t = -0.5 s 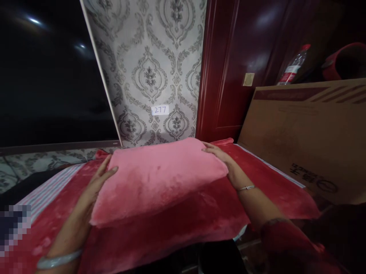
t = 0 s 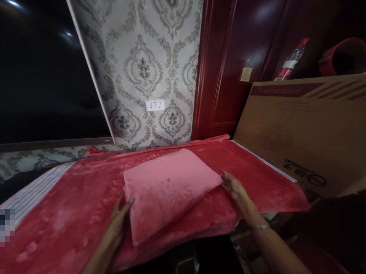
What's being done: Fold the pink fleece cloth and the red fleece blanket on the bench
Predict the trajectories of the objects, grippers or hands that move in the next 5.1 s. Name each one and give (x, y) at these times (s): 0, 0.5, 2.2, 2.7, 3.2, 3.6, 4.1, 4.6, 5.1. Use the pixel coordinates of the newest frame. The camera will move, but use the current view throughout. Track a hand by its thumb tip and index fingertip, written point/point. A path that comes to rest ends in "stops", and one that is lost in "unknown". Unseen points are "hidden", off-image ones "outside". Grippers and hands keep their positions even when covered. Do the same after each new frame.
pink fleece cloth: (167, 190) (171, 189) (173, 177) (159, 190) (162, 196) (162, 191) (161, 190) (160, 194) (160, 197)
left hand: (137, 197)/(128, 191) (146, 198)/(146, 192) (150, 149)/(148, 156) (136, 180)/(129, 189) (142, 177)/(143, 170) (143, 173)/(143, 172) (137, 185)/(139, 183) (130, 207)/(132, 197) (119, 229)/(117, 201)
right hand: (220, 175)/(220, 174) (201, 192)/(187, 196) unknown

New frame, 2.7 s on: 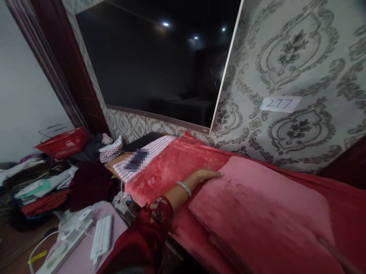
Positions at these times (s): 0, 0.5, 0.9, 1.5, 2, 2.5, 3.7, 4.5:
pink fleece cloth: (263, 213) (257, 221) (256, 214) (259, 212) (262, 217) (264, 221) (265, 227) (260, 221)
left hand: (226, 177)/(214, 180) (233, 178)/(231, 170) (234, 174)/(229, 170) (228, 184)/(225, 181) (221, 203)/(218, 190) (205, 213)/(204, 184) (192, 205)/(190, 207) (193, 205)/(192, 197)

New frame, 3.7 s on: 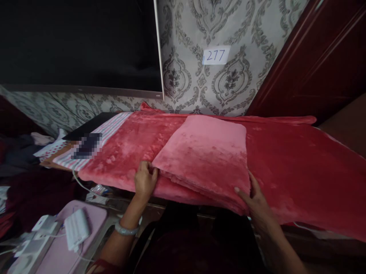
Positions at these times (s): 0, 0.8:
left hand: (154, 167)/(151, 169) (154, 166)/(153, 161)

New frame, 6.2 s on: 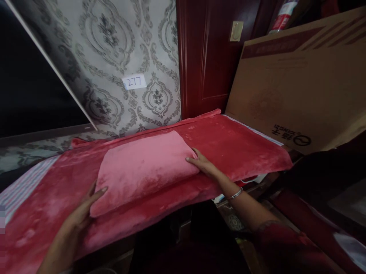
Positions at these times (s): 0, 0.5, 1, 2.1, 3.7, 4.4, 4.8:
pink fleece cloth: (146, 169) (147, 177) (145, 175) (108, 132) outside outside outside
right hand: (185, 158)/(187, 148) (192, 167)/(193, 157) (176, 187)/(173, 167) (163, 109)/(157, 97) unknown

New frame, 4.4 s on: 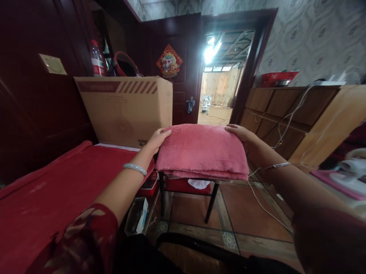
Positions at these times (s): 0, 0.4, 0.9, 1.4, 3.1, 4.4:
pink fleece cloth: (202, 150) (206, 152) (191, 150) (191, 150) hidden hidden
left hand: (172, 131)/(170, 130) (163, 160)/(161, 154) outside outside unknown
right hand: (223, 128)/(222, 126) (214, 128)/(213, 120) (91, 262)/(71, 253) outside (84, 221)/(85, 214) outside

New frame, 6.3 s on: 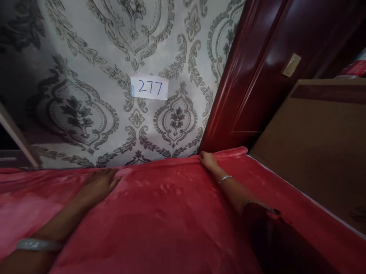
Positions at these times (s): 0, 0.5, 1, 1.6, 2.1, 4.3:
red fleece blanket: (157, 221) (159, 219) (151, 236) (151, 236) (151, 236) (176, 248)
right hand: (202, 157)/(200, 156) (196, 157)/(193, 152) (177, 170)/(175, 162) (167, 189)/(163, 174) (167, 189)/(162, 177) outside

